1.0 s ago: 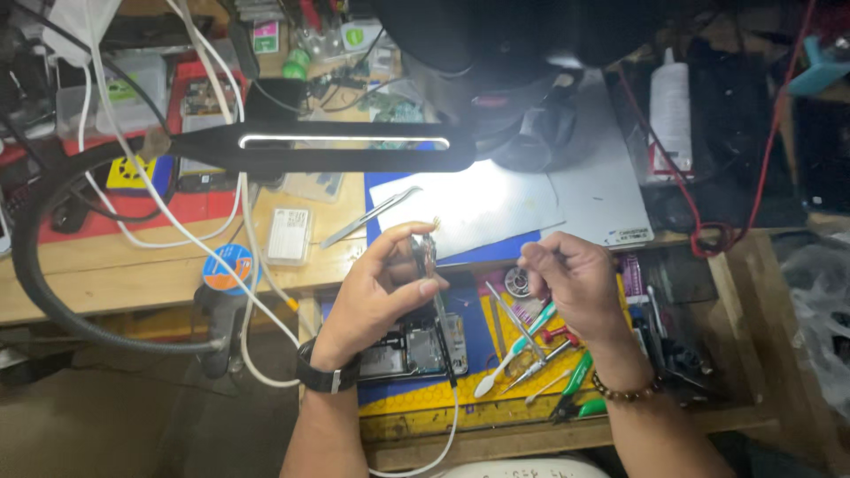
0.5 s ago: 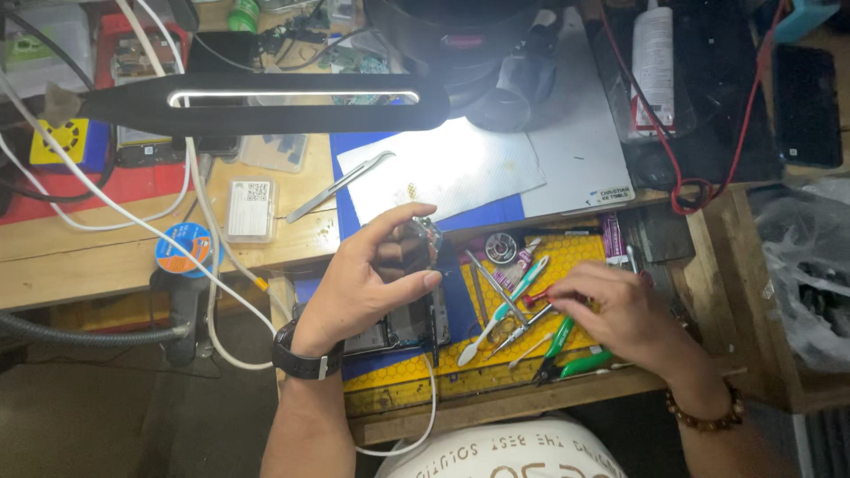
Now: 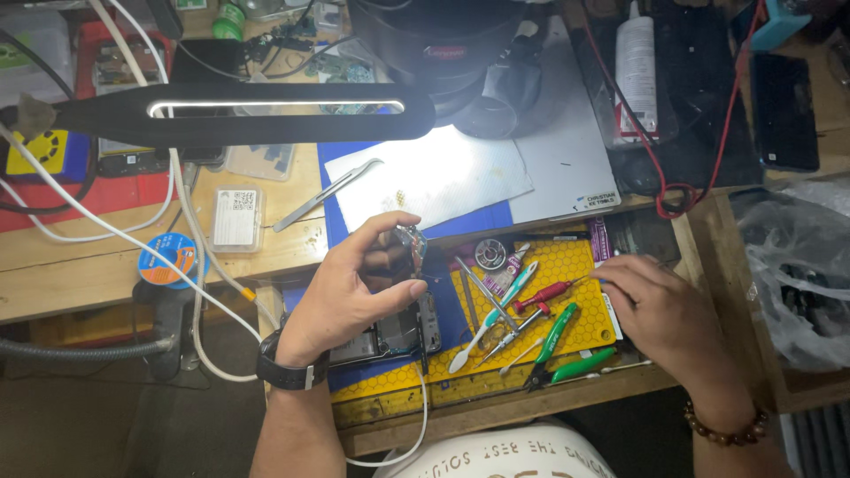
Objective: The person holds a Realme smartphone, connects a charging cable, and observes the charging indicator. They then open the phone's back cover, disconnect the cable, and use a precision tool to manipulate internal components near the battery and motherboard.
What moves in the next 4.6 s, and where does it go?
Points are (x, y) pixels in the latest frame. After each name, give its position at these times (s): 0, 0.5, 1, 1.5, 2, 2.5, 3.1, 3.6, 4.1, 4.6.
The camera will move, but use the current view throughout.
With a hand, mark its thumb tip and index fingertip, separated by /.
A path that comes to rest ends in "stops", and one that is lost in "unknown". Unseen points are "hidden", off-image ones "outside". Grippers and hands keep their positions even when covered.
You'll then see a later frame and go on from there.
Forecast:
curved metal tweezers: (325, 195) (325, 195) (325, 195) (348, 179) (526, 197) (504, 194) (498, 229) (470, 234) (444, 230) (433, 236)
left hand: (424, 290)/(420, 224) (422, 289)/(413, 219) (419, 285)/(417, 219) (415, 284)/(414, 219) (417, 285)/(416, 220) (420, 288)/(417, 220) (419, 294)/(417, 215) (416, 300)/(414, 215) (409, 299)/(410, 217) (408, 299)/(407, 221)
right hand: (604, 288)/(600, 272) (577, 292)/(587, 286) (379, 170)/(376, 154) (393, 179)/(393, 169) (515, 197)/(514, 186) (478, 207)/(480, 191) (474, 241)/(478, 217) (437, 244)/(440, 231) (413, 252)/(423, 231) (404, 257)/(415, 244)

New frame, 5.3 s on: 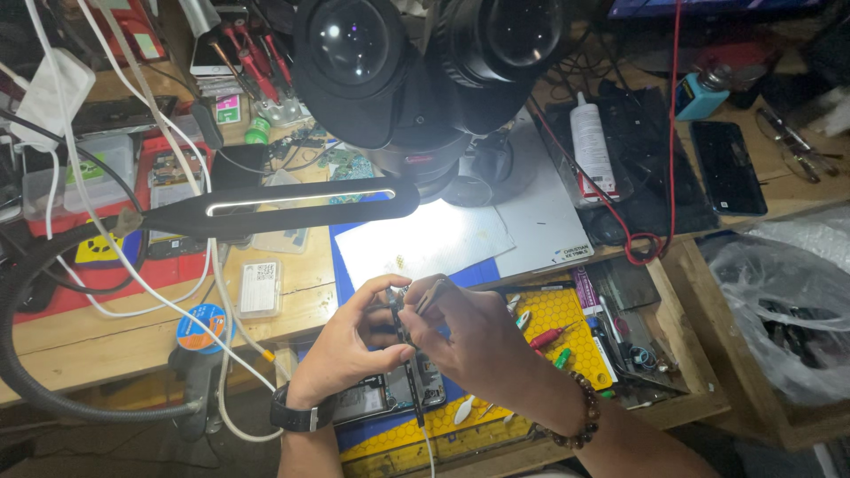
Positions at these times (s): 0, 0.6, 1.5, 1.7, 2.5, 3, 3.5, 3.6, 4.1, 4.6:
curved metal tweezers: (428, 295) (437, 291) (448, 280) (447, 280) (456, 278) (479, 268) (481, 275) (480, 279) (479, 286) (479, 291)
left hand: (413, 354)/(409, 283) (413, 350)/(410, 280) (419, 345)/(414, 273) (418, 345)/(413, 272) (420, 347)/(415, 275) (419, 318)/(419, 274) stops
right hand: (404, 317)/(415, 303) (414, 310)/(419, 292) (425, 298)/(432, 284) (424, 298)/(431, 284) (430, 298)/(436, 283) (452, 286)/(456, 276) (453, 293)/(457, 278) (450, 295)/(454, 281) (445, 304)/(451, 291) (447, 308)/(454, 292)

